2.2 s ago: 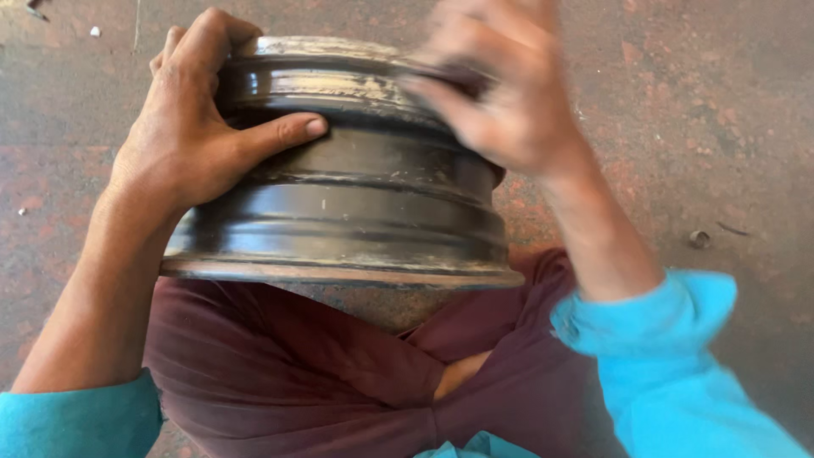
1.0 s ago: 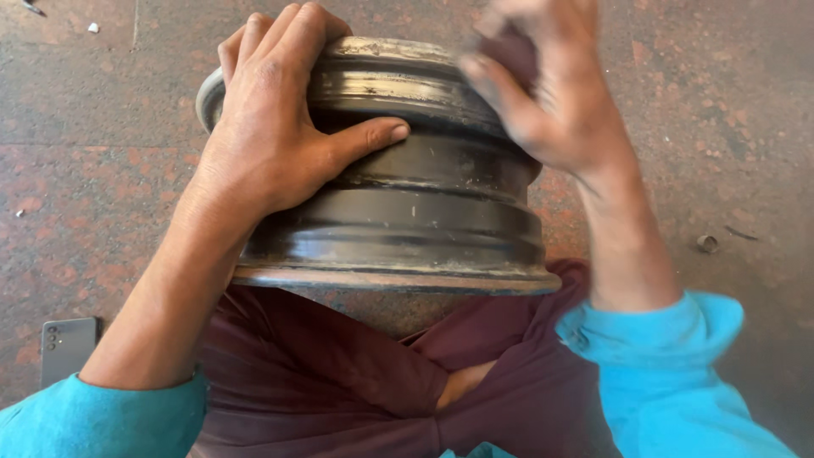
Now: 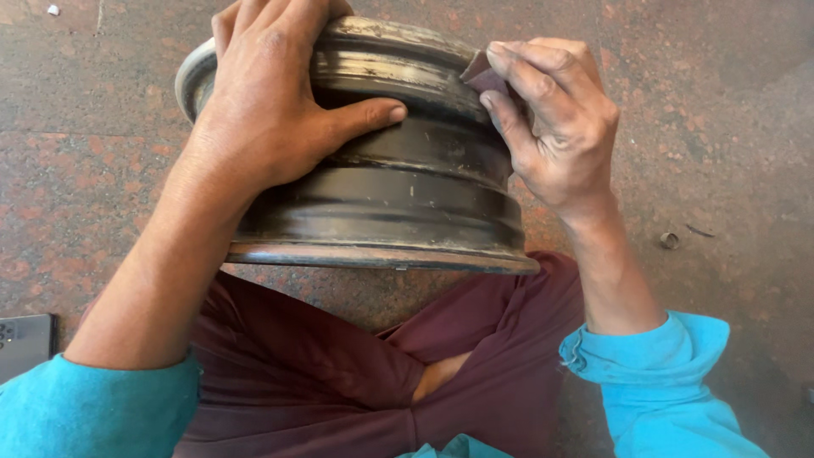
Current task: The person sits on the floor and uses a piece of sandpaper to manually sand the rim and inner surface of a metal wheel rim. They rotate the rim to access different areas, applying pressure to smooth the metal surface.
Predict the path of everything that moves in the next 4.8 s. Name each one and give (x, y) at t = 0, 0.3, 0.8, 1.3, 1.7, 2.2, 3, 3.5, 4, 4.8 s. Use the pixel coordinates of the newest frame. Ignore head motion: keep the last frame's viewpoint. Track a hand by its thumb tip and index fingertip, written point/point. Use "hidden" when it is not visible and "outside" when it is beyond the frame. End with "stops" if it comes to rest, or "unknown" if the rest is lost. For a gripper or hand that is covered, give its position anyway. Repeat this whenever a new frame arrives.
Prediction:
black metal wheel rim: (366, 150) (365, 149) (369, 158) (369, 157) (371, 148) (371, 145) (386, 149) (384, 147) (373, 144) (310, 112)
folded maroon sandpaper: (485, 74) (425, 59) (435, 66) (482, 64) (455, 47) (472, 48) (447, 35) (424, 38) (446, 52) (474, 71)
left hand: (392, 119)/(341, 22) (392, 115)/(348, 2) (390, 126)/(340, 34) (389, 123)/(337, 26) (382, 111)/(326, 14) (392, 108)/(337, 15) (415, 102)/(355, 13) (390, 114)/(348, 21) (348, 109)/(291, 25) (298, 67)/outside
right hand: (478, 92)/(484, 67) (448, 82)/(448, 56) (439, 84)/(437, 61) (463, 81)/(469, 49) (453, 65)/(454, 32) (453, 59)/(462, 27) (446, 52)/(463, 35) (441, 75)/(452, 14) unknown

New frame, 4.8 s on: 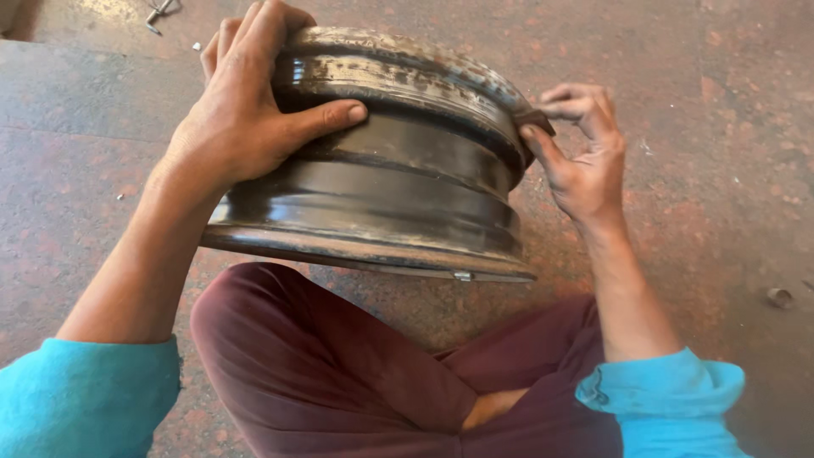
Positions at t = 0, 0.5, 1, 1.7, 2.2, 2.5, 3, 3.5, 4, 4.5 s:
black metal wheel rim: (371, 159) (366, 150) (371, 157) (425, 175) (447, 178) (456, 178) (509, 171) (553, 174) (561, 141) (553, 123)
folded maroon sandpaper: (534, 122) (522, 101) (504, 91) (531, 91) (548, 88) (642, 105) (804, 71) (631, 93) (564, 95) (564, 76)
left hand: (364, 120)/(309, 23) (339, 114)/(292, 15) (376, 124)/(336, 37) (450, 141)/(393, 57) (500, 139)/(448, 60) (514, 125)/(456, 54) (481, 57)/(467, 67) (496, 134)/(492, 84) (518, 89)/(506, 37) (512, 42)/outside
right hand: (511, 120)/(531, 107) (487, 103)/(512, 89) (470, 94)/(492, 82) (507, 104)/(532, 86) (519, 102)/(544, 86) (600, 111)/(624, 100) (789, 71)/(799, 66) (622, 91)/(636, 73) (543, 85)/(554, 91) (536, 65)/(542, 72)

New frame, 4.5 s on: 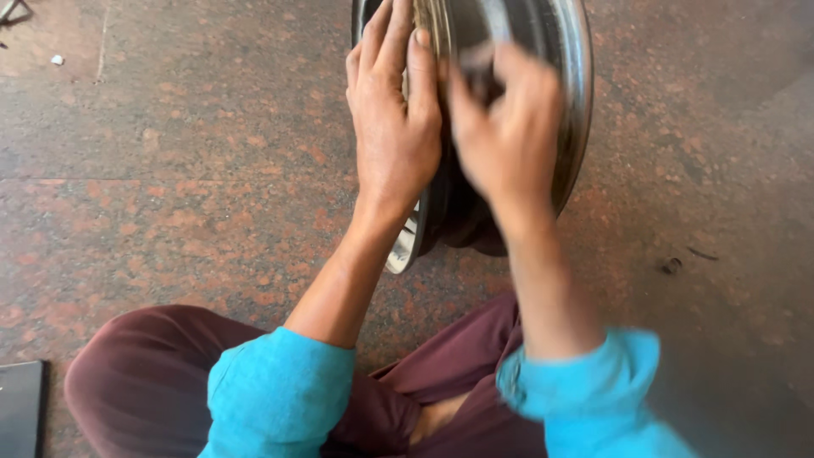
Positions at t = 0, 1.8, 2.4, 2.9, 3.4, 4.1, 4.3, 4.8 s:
black metal wheel rim: (468, 121) (457, 102) (459, 101) (460, 108) (462, 115) (464, 105) (463, 111) (472, 120)
folded maroon sandpaper: (473, 74) outside (479, 63) (482, 29) (461, 5) (479, 100) (464, 6) outside
left hand: (419, 40)/outside (418, 35)/outside (428, 80)/(407, 20) (435, 112)/(419, 58) (428, 108)/(416, 61) (426, 85)/(411, 40) (427, 98)/(413, 47) (436, 146)/(422, 97)
right hand: (446, 63)/(453, 69) outside (460, 58)/(473, 71) (459, 33)/(473, 48) outside/(455, 5) (457, 88)/(472, 101) outside outside

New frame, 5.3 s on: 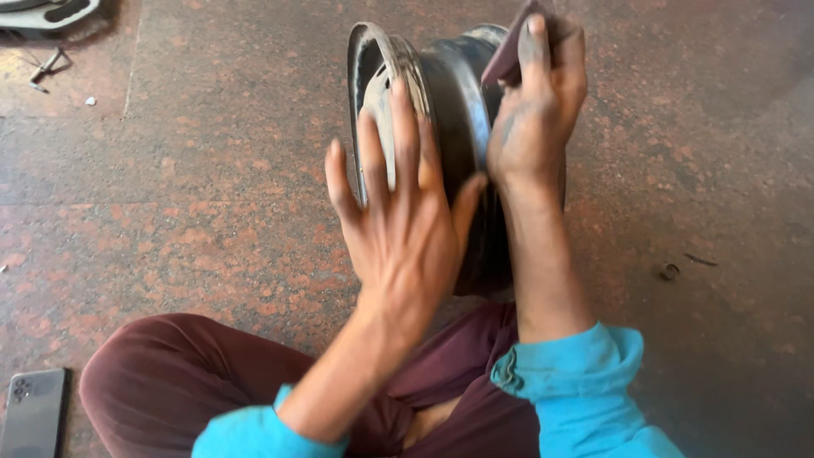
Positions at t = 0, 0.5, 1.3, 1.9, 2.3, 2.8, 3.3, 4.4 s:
black metal wheel rim: (458, 153) (475, 159) (479, 180) (489, 187) (478, 181) (475, 150) (472, 166) (454, 158)
folded maroon sandpaper: (511, 48) (532, 105) (541, 155) (572, 188) (580, 155) (533, 41) (480, 71) (449, 54)
left hand: (479, 182)/(414, 122) (492, 216)/(428, 153) (473, 87)/(411, 63) (456, 84)/(406, 85) (474, 133)/(421, 81) (442, 271)/(436, 215) (417, 282)/(428, 212) (422, 144)/(406, 101)
right hand: (537, 30)/(523, 29) (556, 95)/(547, 103) (562, 152)/(558, 160) (607, 184)/(608, 171) (612, 155)/(600, 147) (582, 28)/(563, 17) (493, 41)/(480, 53) (440, 56)/(457, 62)

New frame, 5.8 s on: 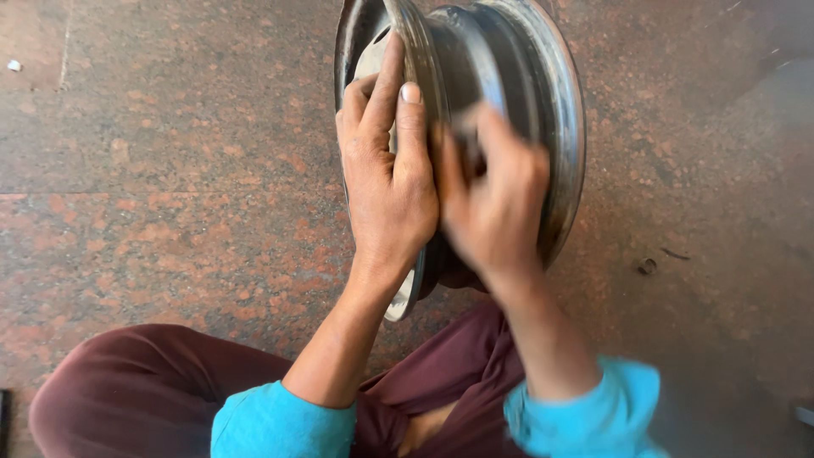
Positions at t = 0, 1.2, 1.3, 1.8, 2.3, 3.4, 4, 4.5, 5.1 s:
black metal wheel rim: (458, 142) (458, 152) (458, 151) (461, 156) (459, 149) (453, 137) (451, 137) (453, 140) (450, 128)
folded maroon sandpaper: (466, 137) (429, 8) (427, 3) (447, 47) (447, 28) (434, 53) (444, 33) (457, 63) (475, 105)
left hand: (412, 96)/(399, 46) (419, 157)/(404, 98) (421, 153)/(406, 95) (422, 148)/(408, 89) (418, 119)/(404, 67) (417, 122)/(402, 61) (419, 120)/(402, 59) (423, 134)/(406, 74) (435, 175)/(418, 112)
right hand: (446, 121)/(450, 134) (417, 9)/(441, 10) outside (426, 36)/(438, 58) (415, 17)/(429, 35) (412, 29)/(421, 43) (428, 31)/(442, 24) unknown

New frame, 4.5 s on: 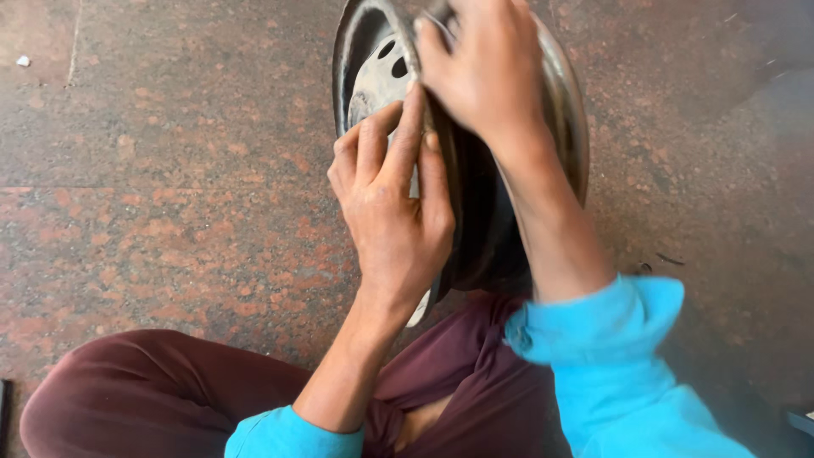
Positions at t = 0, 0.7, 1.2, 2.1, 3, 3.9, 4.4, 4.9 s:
black metal wheel rim: (460, 150) (459, 139) (464, 141) (464, 158) (468, 154) (481, 169) (485, 156) (490, 168)
folded maroon sandpaper: (464, 75) (481, 116) (486, 115) (464, 24) (465, 137) (463, 137) (469, 147) (472, 157)
left hand: (431, 144)/(417, 84) (441, 184)/(428, 123) (443, 194)/(431, 132) (450, 239)/(441, 188) (446, 228)/(439, 175) (444, 195)/(436, 142) (442, 127)/(428, 69) (391, 397)/(382, 367)

